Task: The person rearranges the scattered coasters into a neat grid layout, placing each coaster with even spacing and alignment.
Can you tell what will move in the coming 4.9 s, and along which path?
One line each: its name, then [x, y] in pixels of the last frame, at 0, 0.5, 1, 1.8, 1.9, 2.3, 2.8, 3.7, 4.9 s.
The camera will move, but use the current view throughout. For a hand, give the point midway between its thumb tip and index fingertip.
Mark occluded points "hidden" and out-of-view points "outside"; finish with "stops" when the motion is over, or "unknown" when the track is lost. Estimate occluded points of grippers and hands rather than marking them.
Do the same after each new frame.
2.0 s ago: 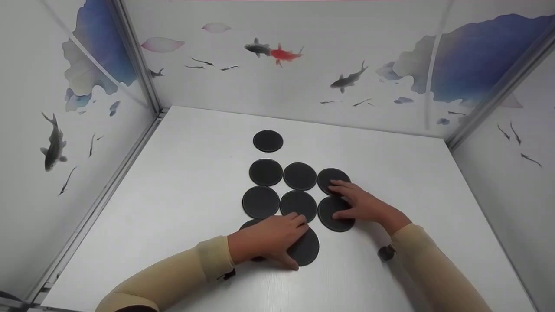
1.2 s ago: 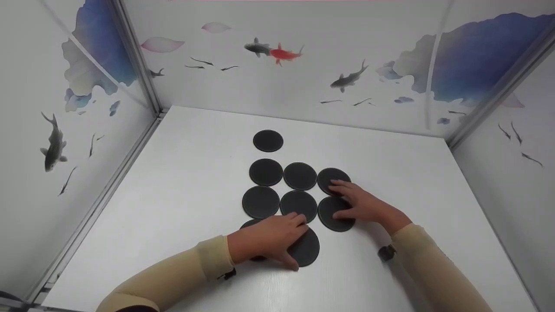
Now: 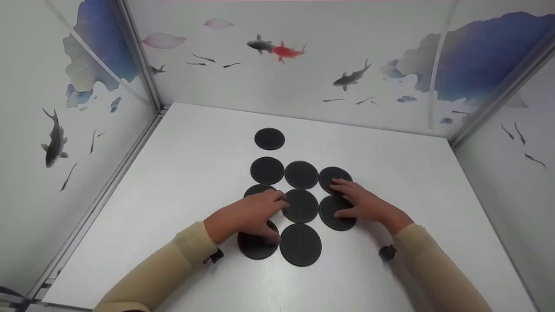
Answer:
left hand: [289, 223] [272, 218] stops
right hand: [335, 201] [336, 201] [336, 200] [327, 170] [322, 161] [291, 142] [273, 134] [272, 139] [274, 139]

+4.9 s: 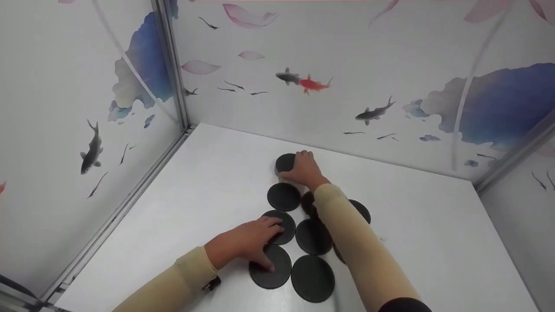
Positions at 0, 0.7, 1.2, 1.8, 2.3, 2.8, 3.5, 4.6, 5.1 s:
round black coaster: [290, 165] [309, 175] [321, 204] [339, 235] [352, 254] [353, 270] [355, 281] [357, 290] [357, 292]
right hand: [293, 166] [313, 176] [324, 203] [340, 234] [352, 253] [354, 268] [354, 278] [358, 287] [357, 290]

